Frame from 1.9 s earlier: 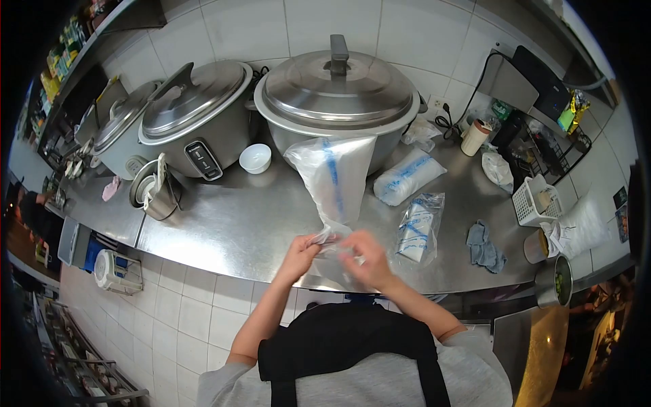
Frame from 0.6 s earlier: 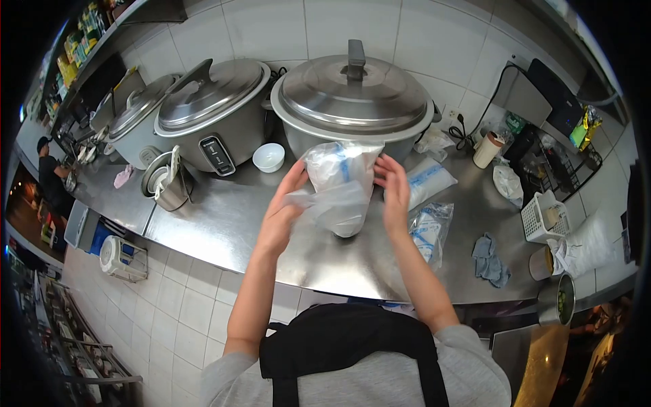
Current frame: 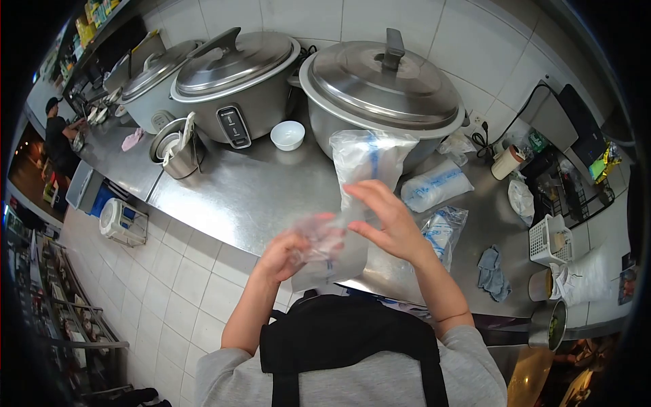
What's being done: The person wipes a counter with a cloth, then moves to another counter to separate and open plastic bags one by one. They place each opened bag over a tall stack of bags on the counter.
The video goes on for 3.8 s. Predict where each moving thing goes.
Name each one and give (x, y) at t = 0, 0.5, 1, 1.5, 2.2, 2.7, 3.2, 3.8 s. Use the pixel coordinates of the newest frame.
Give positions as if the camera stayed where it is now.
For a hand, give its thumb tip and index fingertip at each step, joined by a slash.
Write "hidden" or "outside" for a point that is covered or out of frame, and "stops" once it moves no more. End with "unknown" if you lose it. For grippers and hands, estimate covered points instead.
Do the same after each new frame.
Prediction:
clear plastic bag with blue print: (320, 242) (263, 215) (270, 216) (308, 247) (347, 265) (413, 194) (370, 150) (362, 169)
left hand: (304, 247)/(330, 216) (237, 220)/(232, 187) (218, 224)/(206, 207) (294, 227)/(292, 208) (341, 236)/(346, 225) (355, 135)/(357, 145) (340, 178)/(343, 182) (347, 176)/(346, 179)
right hand: (355, 222)/(348, 190) (317, 241)/(311, 237) (320, 227)/(321, 227) (331, 238)/(337, 229) (368, 256)/(367, 250) (420, 131)/(417, 132) (388, 165)/(383, 162) (375, 179)/(372, 182)

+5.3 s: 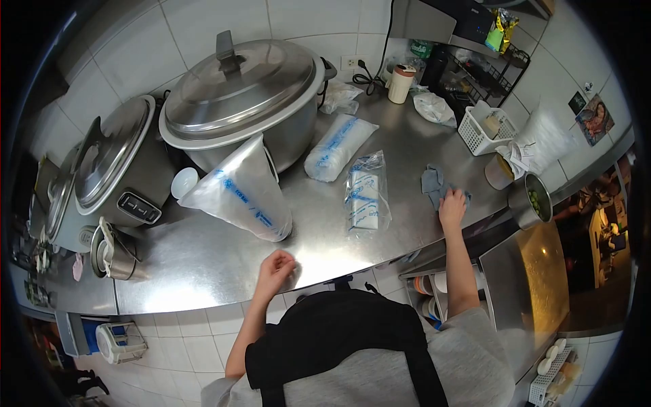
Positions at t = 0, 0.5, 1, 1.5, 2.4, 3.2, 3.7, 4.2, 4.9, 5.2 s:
clear plastic bag with blue print: hidden hidden hidden (392, 198) (242, 272) (222, 312) (226, 321) (218, 316) (209, 324) (235, 361)
flat packet of plastic bags: (365, 195) (368, 191) (362, 182) (350, 191) (345, 214) stops
left hand: (294, 261)/(293, 259) (356, 239)/(359, 215) (360, 217)/(358, 203) (343, 216)/(343, 203) (214, 254)/(220, 254) (189, 303)/(176, 302) (219, 299)/(220, 305) (204, 302)/(209, 313) (198, 316)/(205, 326) (186, 328)/(174, 324)
right hand: (442, 189)/(446, 184) (371, 229)/(374, 223) (364, 209)/(366, 207) (436, 176)/(430, 180) (287, 261)/(267, 254) (230, 286)/(234, 283) (228, 301)/(232, 294) (212, 305)/(210, 291) (223, 320)/(218, 313) (214, 321)/(212, 316)

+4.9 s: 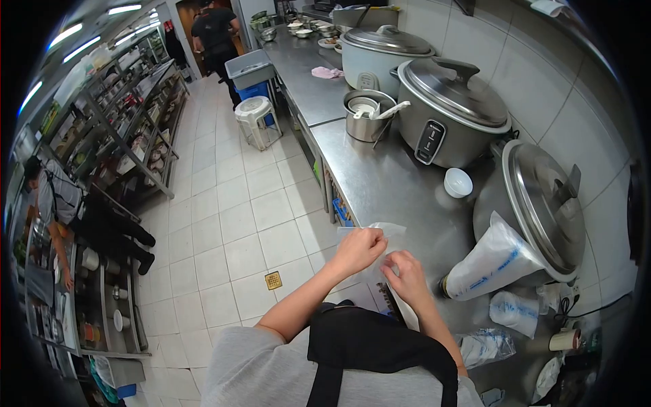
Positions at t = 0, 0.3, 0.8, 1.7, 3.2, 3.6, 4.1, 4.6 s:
tall stack of opened plastic bags: (491, 260) (491, 260) (491, 260) (491, 260) (488, 262) (483, 274) (479, 273) (477, 273)
clear plastic bag with blue print: (376, 249) (354, 289) (451, 286) (511, 277) (493, 260) (490, 273) (482, 271) (480, 271)
left hand: (384, 238)/(371, 244) (394, 240)/(395, 225) (418, 276)/(412, 267) (488, 229)/(490, 236) (460, 257)/(458, 257) (441, 289)/(443, 284) (428, 290)/(432, 284) (332, 293)/(334, 289)
right hand: (384, 264)/(390, 258) (392, 260)/(396, 257) (474, 304)/(474, 294) (522, 260)/(515, 256) (486, 270)/(482, 269) (475, 301)/(477, 293) (466, 296)/(470, 293) (477, 285)/(482, 281)

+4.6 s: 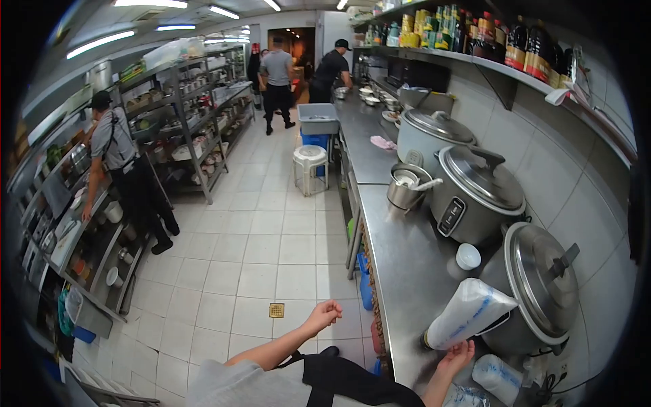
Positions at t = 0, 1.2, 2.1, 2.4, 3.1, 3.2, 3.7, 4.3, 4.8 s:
clear plastic bag with blue print: hidden hidden hidden (329, 371) (309, 365) (310, 365) (281, 369) (289, 372) (333, 379)
left hand: (339, 312)/(342, 309) (227, 341)/(227, 339) (285, 367)/(287, 365) (297, 357)/(320, 363) (307, 353)/(319, 352) (300, 348)/(312, 345) (282, 346)/(279, 337) (306, 356)/(299, 358) (390, 351)/(382, 349)
right hand: (466, 338)/(471, 337) outside (444, 388)/(451, 384) (311, 386)/(314, 384) (351, 372)/(364, 357) (338, 372)/(342, 359) (301, 367)/(306, 370) (346, 367)/(350, 364) (383, 373)/(387, 369)

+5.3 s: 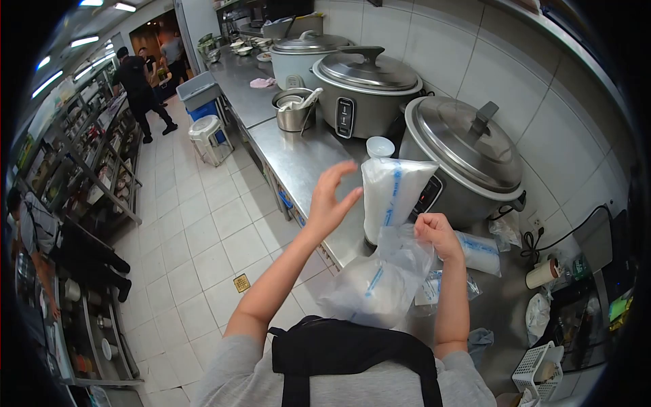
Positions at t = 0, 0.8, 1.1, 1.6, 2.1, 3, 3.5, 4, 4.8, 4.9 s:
tall stack of opened plastic bags: (394, 195) (389, 191) (390, 191) (381, 176) stops
clear plastic bag with blue print: (395, 192) (391, 189) (392, 188) (383, 173) (383, 173) (383, 173) (383, 173) (383, 173) (383, 173) hidden
clear plastic bag with blue print: (378, 280) (358, 253) (358, 254) (332, 255) (340, 264) (326, 223) (354, 237) (355, 230) (430, 206) (408, 199)
left hand: (363, 190)/(357, 171) (391, 207)/(389, 191) (371, 230)/(370, 211) (350, 251)/(346, 228) (339, 239)/(331, 237) (310, 200)/(312, 190) (360, 204)/(363, 199) (366, 201)/(368, 197) (393, 135)/(393, 143) (386, 133)/(390, 141)
right hand: (412, 229)/(416, 233) (385, 230)/(391, 220) (391, 235)/(398, 223) (364, 255)/(369, 242) (364, 236)/(363, 230) (354, 216)/(366, 220) (385, 212)/(381, 219) (390, 221)/(391, 211) (445, 161)/(440, 159) (439, 156)/(433, 153)

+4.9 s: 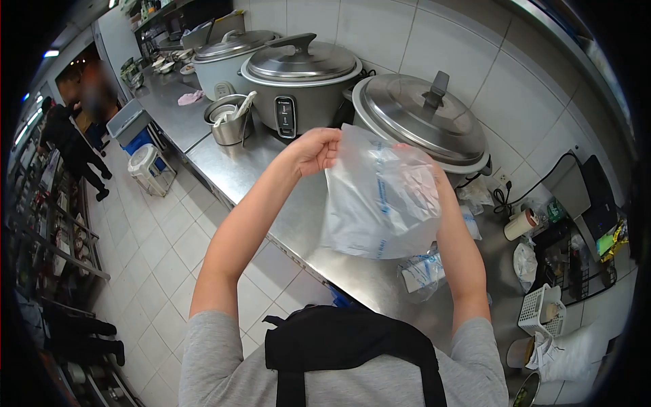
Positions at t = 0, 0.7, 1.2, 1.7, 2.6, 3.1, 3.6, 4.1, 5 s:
clear plastic bag with blue print: (381, 198) (367, 187) (359, 181) (354, 179) (358, 194) (356, 184) stops
flat packet of plastic bags: (423, 273) (423, 273) (423, 273) (423, 273) (423, 273) (423, 273) (437, 266) (442, 257) (401, 284)
left hand: (343, 133)/(350, 140) (334, 173)/(343, 174) (333, 200)/(339, 204) (337, 192)/(334, 196) (339, 232)/(333, 230) (341, 268)/(340, 267) (404, 279)/(413, 272) (409, 272)/(417, 259) (357, 272)/(364, 249)
right hand: (406, 145)/(398, 143) (381, 169)/(375, 169) (369, 199)/(368, 200) (362, 186)/(362, 192) (374, 225)/(373, 219) (462, 264)/(460, 262) (455, 290)/(459, 288) (420, 273)/(423, 272) (399, 253)/(403, 252)

